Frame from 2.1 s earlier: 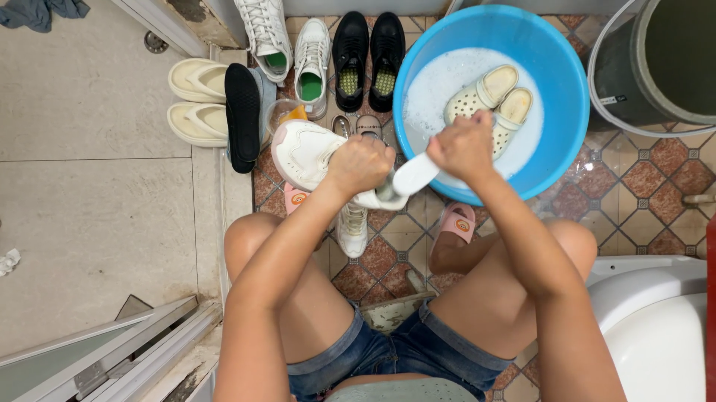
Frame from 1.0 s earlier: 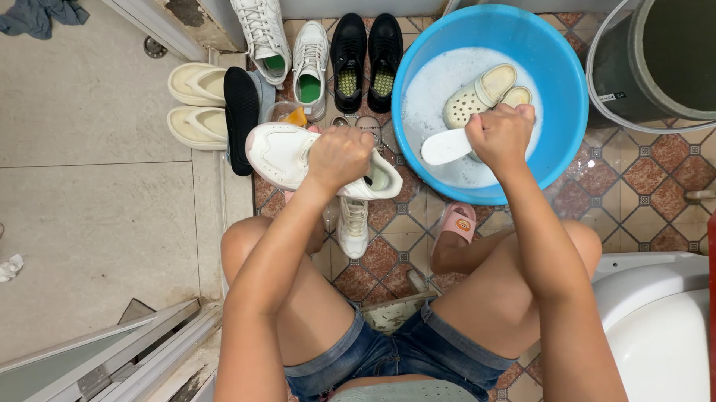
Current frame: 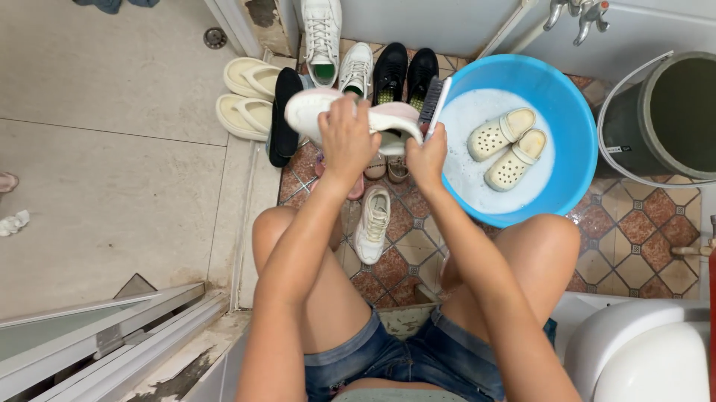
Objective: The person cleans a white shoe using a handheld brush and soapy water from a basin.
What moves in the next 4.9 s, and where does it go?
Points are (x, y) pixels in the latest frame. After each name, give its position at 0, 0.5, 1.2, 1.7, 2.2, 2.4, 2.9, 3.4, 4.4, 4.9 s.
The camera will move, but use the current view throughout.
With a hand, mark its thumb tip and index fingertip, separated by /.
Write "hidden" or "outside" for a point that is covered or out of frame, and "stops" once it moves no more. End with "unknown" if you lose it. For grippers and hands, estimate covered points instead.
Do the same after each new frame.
white sneaker with pink sole: (349, 118) (332, 107) (342, 59) (416, 133) (437, 128) (433, 131) (431, 134) (435, 122) (428, 123) (418, 132)
white scrub brush with dark bristles: (433, 116) (416, 142) (423, 116) (464, 182) (457, 174) (456, 168) (450, 170) (452, 151) (458, 154) (457, 172)
left hand: (376, 133)/(365, 102) (383, 157)/(376, 140) (368, 108)/(353, 84) (398, 178)/(396, 167) (427, 166)/(423, 154) (428, 170)/(420, 166) (438, 174)/(436, 169) (428, 171)/(427, 159) (430, 171)/(420, 155) (421, 165)/(420, 162)
right hand: (413, 137)/(426, 127) (384, 149)/(402, 146) (424, 133)/(427, 112) (464, 185)/(467, 175) (451, 182)/(455, 175) (461, 178)/(463, 169) (444, 175)/(451, 155) (449, 164)/(456, 150) (460, 163)/(467, 157) (462, 182)/(460, 174)

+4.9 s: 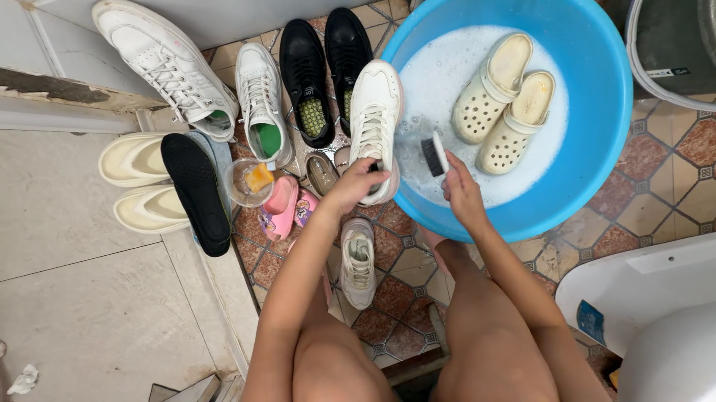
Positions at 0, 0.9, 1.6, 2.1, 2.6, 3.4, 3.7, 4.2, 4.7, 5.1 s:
white sneaker with pink sole: (374, 127) (381, 126) (375, 127) (376, 130) (376, 137) (371, 146) (373, 146) (375, 145) (381, 147) (386, 148)
white scrub brush with dark bristles: (439, 160) (409, 186) (445, 124) (401, 157) (428, 158) (410, 145) (408, 141) (409, 130) (450, 131) (449, 152)
left hand: (388, 174)/(388, 164) (383, 192)/(394, 161) (374, 189)/(389, 156) (385, 188)/(388, 166) (377, 160)/(377, 151) (376, 165)/(375, 156) (380, 165)/(377, 153) (385, 171)/(381, 154) (379, 172)/(383, 155) (370, 164)/(382, 147)
right hand: (448, 174)/(444, 158) (408, 200)/(405, 179) (442, 154)/(437, 135) (408, 177)/(404, 151) (432, 167)/(431, 156) (400, 161)/(398, 136) (405, 162)/(402, 138) (417, 156)/(417, 130) (447, 145)/(459, 121) (453, 167)/(455, 162)

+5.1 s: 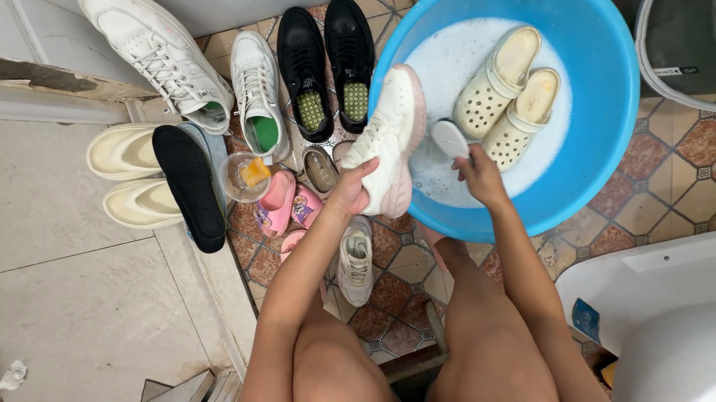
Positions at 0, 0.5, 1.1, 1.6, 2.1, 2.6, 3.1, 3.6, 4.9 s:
white sneaker with pink sole: (389, 141) (388, 140) (395, 160) (399, 163) (398, 164) (393, 159) (399, 158) (402, 152) (366, 149)
white scrub brush with dark bristles: (454, 145) (441, 101) (422, 157) (443, 122) (437, 123) (413, 182) (429, 159) (393, 212) (427, 190)
left hand: (373, 158)/(385, 140) (382, 154)/(385, 142) (394, 162)/(396, 150) (394, 163)/(397, 152) (396, 165)/(398, 150) (395, 163)/(399, 147) (393, 158)/(396, 151) (396, 157)/(400, 147) (349, 155)/(361, 146)
right hand: (458, 160)/(460, 156) (441, 93)/(454, 112) (423, 127)/(441, 136) (435, 101)/(450, 109) (430, 102)/(446, 107) (412, 136)/(426, 141) (427, 131)/(441, 138) (392, 183)/(409, 194) (421, 203)/(438, 174)

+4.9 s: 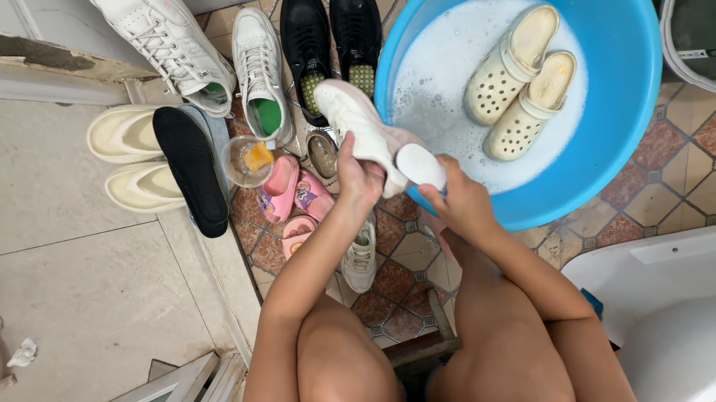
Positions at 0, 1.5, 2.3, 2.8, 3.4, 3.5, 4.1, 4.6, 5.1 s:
white sneaker with pink sole: (365, 131) (368, 119) (371, 120) (365, 120) (366, 121) (365, 120) (373, 119) (395, 124) (398, 126)
white scrub brush with dark bristles: (426, 173) (417, 160) (429, 184) (431, 183) (455, 185) (437, 185) (451, 126) (467, 124) (427, 124)
left hand: (347, 136)/(360, 128) (407, 182)/(412, 169) (407, 182)/(410, 168) (405, 181)/(408, 167) (393, 180)/(394, 165) (392, 180)/(394, 164) (398, 179)/(387, 175) (389, 190)/(382, 185) (399, 177)/(389, 169)
right hand: (420, 187)/(438, 157) (417, 180)/(423, 152) (432, 201)/(435, 174) (431, 200)/(435, 172) (453, 203)/(461, 174) (435, 205)/(440, 177) (452, 146)/(460, 117) (461, 141)/(475, 115) (429, 150)/(431, 121)

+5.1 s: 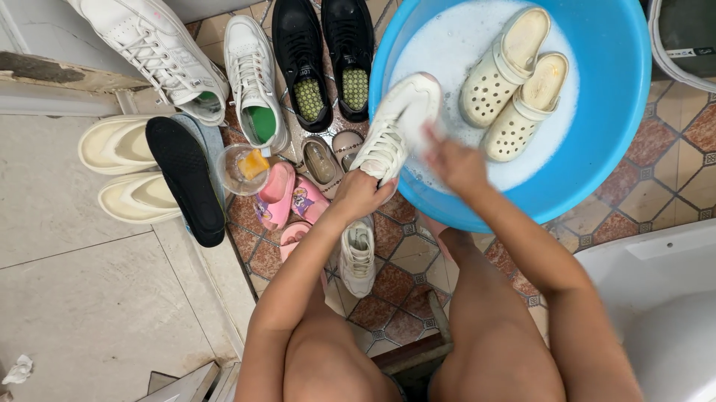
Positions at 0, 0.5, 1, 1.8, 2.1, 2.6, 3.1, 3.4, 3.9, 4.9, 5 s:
white sneaker with pink sole: (393, 132) (395, 137) (385, 133) (365, 125) (322, 132) (305, 132) (318, 150) (331, 141) (344, 132) (179, 163) (170, 163)
white scrub brush with dark bristles: (421, 130) (419, 137) (411, 157) (378, 154) (348, 154) (352, 145) (343, 182) (360, 185) (374, 136) (296, 117) (292, 118)
left hand: (394, 182)/(385, 175) (389, 183)/(385, 172) (372, 151)/(385, 145) (357, 161)/(364, 153) (332, 187)/(335, 143) (260, 171)/(298, 137) (250, 196)/(324, 141) (266, 184)/(336, 150) (313, 164)/(336, 138) (186, 179)/(180, 164) (182, 181)/(175, 165)
right hand: (423, 155)/(425, 126) (420, 159)/(425, 129) (413, 176)/(412, 149) (391, 171)/(390, 131) (362, 169)/(354, 123) (364, 164)/(363, 121) (365, 149)/(385, 163) (373, 171)/(384, 175) (403, 115)/(410, 141) (310, 120)/(302, 112) (298, 123)/(289, 116)

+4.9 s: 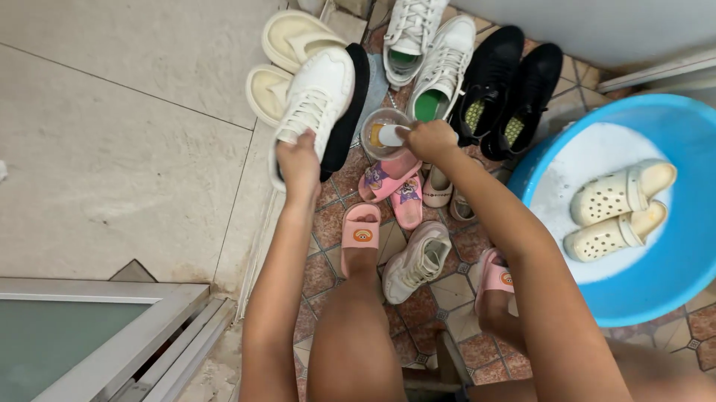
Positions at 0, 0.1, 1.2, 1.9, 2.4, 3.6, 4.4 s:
white sneaker with pink sole: (312, 114) (307, 109) (329, 111) (284, 120) (540, 80) (562, 166) (589, 181)
white scrub brush with dark bristles: (396, 135) (393, 134) (386, 119) (513, 190) (641, 208) (618, 223) (583, 199)
left hand: (311, 130)/(309, 115) (307, 130)/(305, 113) (288, 152)/(310, 131) (187, 189)/(258, 117) (437, 133)/(486, 65) (543, 176)/(561, 166) (546, 174)/(599, 172)
right hand: (408, 144)/(401, 134) (397, 140)/(390, 130) (392, 131)/(391, 118) (542, 182)/(490, 183) (689, 195)/(607, 206) (676, 220)/(631, 228) (551, 212)/(583, 192)

